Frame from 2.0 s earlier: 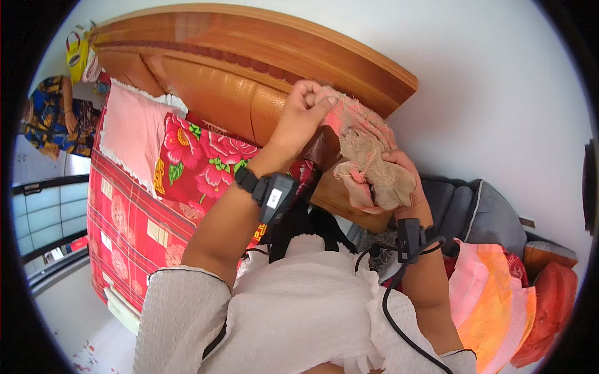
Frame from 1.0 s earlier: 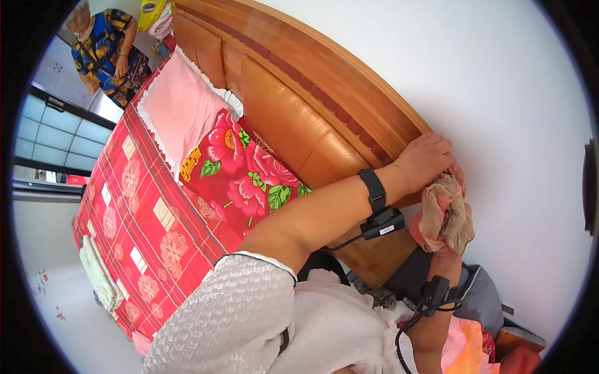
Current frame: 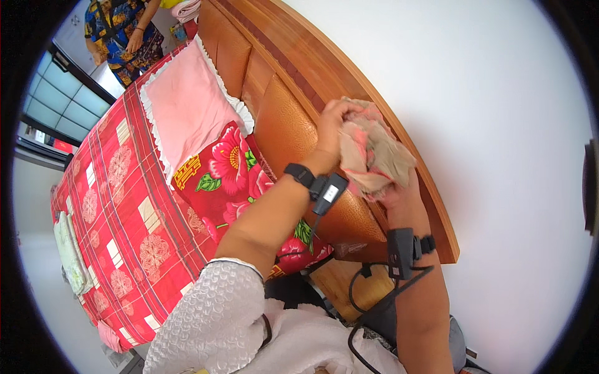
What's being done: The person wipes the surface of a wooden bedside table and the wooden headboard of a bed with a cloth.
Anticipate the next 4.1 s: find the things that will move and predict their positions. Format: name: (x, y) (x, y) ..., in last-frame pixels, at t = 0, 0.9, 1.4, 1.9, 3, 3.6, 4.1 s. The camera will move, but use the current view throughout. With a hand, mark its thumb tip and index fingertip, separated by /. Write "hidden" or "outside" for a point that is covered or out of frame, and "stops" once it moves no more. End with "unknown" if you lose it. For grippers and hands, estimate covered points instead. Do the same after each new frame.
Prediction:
pink and beige cloth: (373, 151) (353, 147) (324, 88) (345, 140) (399, 275) (497, 323) (479, 315)
left hand: (360, 119)/(359, 109) (339, 116)/(336, 112) (307, 59)/(310, 53) (337, 86)/(335, 75) (431, 209)/(434, 180) unknown
right hand: (402, 154)/(384, 143) (379, 137)/(362, 134) (340, 79)/(325, 73) (366, 140)/(335, 134) (412, 295)/(385, 259) (432, 336)/(447, 276) (498, 310)/(490, 292)

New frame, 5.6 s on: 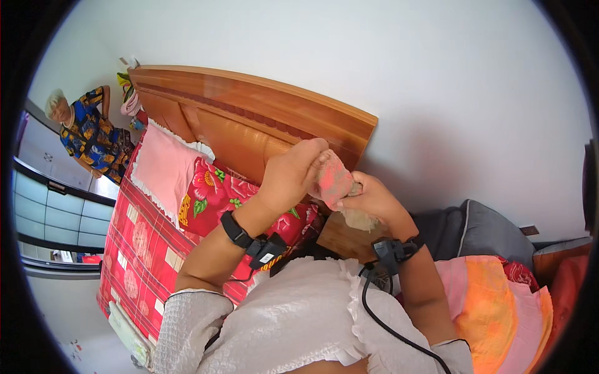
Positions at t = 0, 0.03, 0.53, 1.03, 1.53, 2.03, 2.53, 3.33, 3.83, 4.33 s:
pink and beige cloth: (339, 185) (341, 185) (359, 156) (369, 150) (383, 159) (363, 154) (321, 138) (264, 115) (239, 104) (220, 96)
left hand: (318, 153)/(318, 147) (326, 154)/(326, 147) (322, 107)/(327, 101) (343, 116)/(354, 111) (364, 134)/(379, 122) (343, 124)/(356, 111) (301, 108)/(313, 94) (245, 90)/(251, 78) (223, 84)/(227, 75) (205, 80)/(206, 70)
right hand: (340, 206)/(341, 188) (342, 204)/(344, 187) (400, 143)/(393, 133) (395, 139)/(389, 131) (406, 147)/(400, 139) (383, 138)/(375, 133) (333, 117)/(326, 114) (263, 90)/(257, 92) (236, 81)/(233, 85) (212, 74)/(209, 79)

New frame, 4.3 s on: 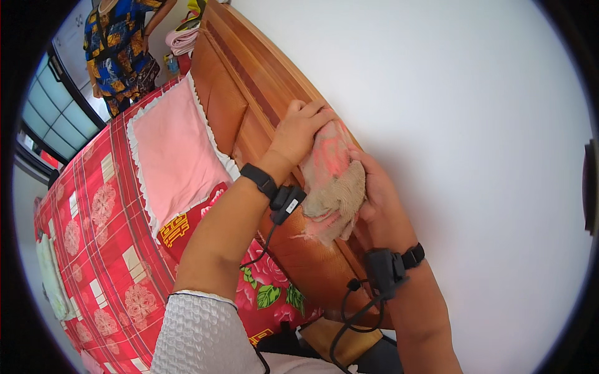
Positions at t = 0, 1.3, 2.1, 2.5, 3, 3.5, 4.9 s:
pink and beige cloth: (333, 182) (293, 172) (291, 205) (277, 176) (304, 211) (340, 293) (321, 339)
left hand: (321, 129)/(334, 117) (261, 116)/(267, 108) (284, 159)/(283, 139) (260, 116)/(255, 103) (277, 164)/(275, 144) (322, 288)/(322, 259) (325, 323)/(341, 315)
right hand: (353, 149)/(335, 143) (304, 151)/(288, 133) (318, 186)/(299, 177) (282, 156)/(265, 158) (348, 202)/(316, 199) (364, 282)/(349, 273) (323, 353)/(342, 341)

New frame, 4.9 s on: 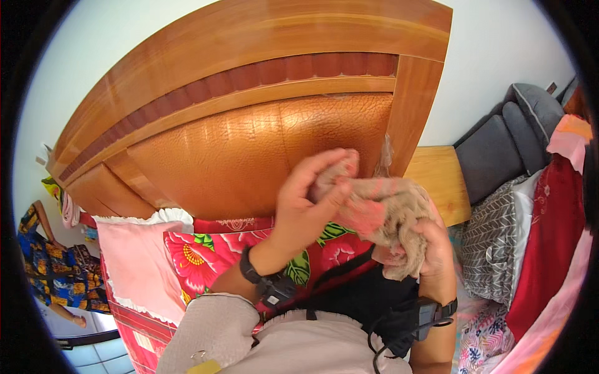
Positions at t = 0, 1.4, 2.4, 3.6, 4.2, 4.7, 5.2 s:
pink and beige cloth: (384, 213) (142, 178) (171, 148) (137, 162) (126, 138) (122, 137) (139, 129)
left hand: (348, 190)/(345, 156) (107, 151)/(103, 139) (146, 122)/(142, 116) (104, 142)/(100, 142) (83, 115)/(81, 114) (79, 122)/(73, 123) (102, 97)/(87, 103)
right hand: (414, 224)/(409, 184) (124, 171)/(121, 168) (204, 141)/(192, 147) (121, 173)/(121, 161) (115, 157)/(120, 129) (125, 146)/(126, 128) (159, 150)/(163, 119)

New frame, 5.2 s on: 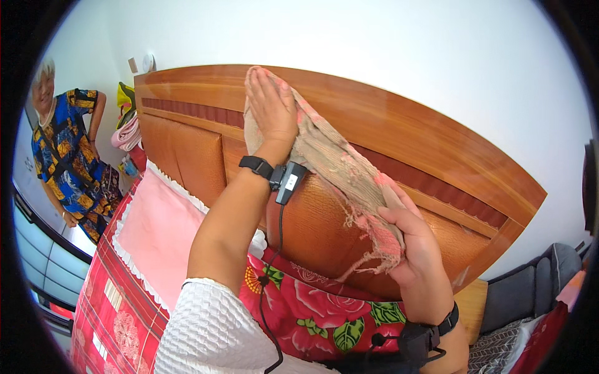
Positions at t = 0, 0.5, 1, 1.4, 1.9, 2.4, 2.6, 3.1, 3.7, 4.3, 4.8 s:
pink and beige cloth: (332, 159) (415, 197) (467, 234) (497, 261) (502, 268) (508, 322) (495, 345) (502, 351) (487, 333) (482, 313) (496, 259)
left hand: (285, 84)/(258, 71) (387, 117)/(368, 84) (464, 168)/(466, 135) (503, 200)/(519, 176) (514, 225)/(526, 226) (519, 280)/(521, 279) (520, 325)/(524, 318) (509, 357)/(521, 338) outside/(474, 331) (466, 320)/(467, 309) (474, 284)/(474, 277)
right hand: (383, 211)/(378, 178) (462, 270)/(456, 236) (494, 294)/(489, 273) (511, 304)/(507, 282) (511, 316)/(508, 300) (513, 349)/(513, 336) (513, 345)/(502, 340) (472, 363)/(486, 345) (504, 328)/(508, 313) (494, 309)/(510, 300) (518, 246)/(523, 230)

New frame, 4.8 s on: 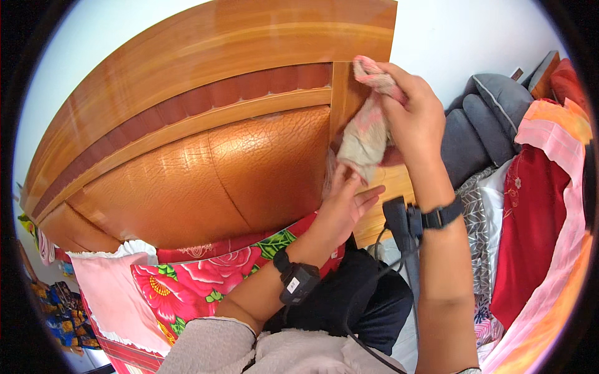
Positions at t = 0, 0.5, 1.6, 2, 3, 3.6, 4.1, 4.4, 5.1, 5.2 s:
pink and beige cloth: (367, 126) (375, 191) (333, 138) (370, 170) (337, 251) (337, 199) (339, 181) (342, 167) (337, 175) (334, 174)
left hand: (355, 171)/(357, 160) (360, 195)/(370, 194) (351, 167)/(360, 146) (316, 186)/(337, 172) (355, 172)/(365, 160) (307, 79)/(299, 69) (323, 85)/(318, 74) (334, 74)/(326, 64) (335, 105)/(327, 69) (327, 97)/(326, 69)
right hand: (390, 94)/(385, 68) (381, 174)/(382, 169) (339, 92)/(337, 79) (397, 127)/(372, 116) (354, 272)/(316, 243) (376, 211)/(327, 205) (371, 181)/(340, 174) (371, 168)/(342, 160) (366, 175)/(339, 168) (362, 169)/(335, 163)

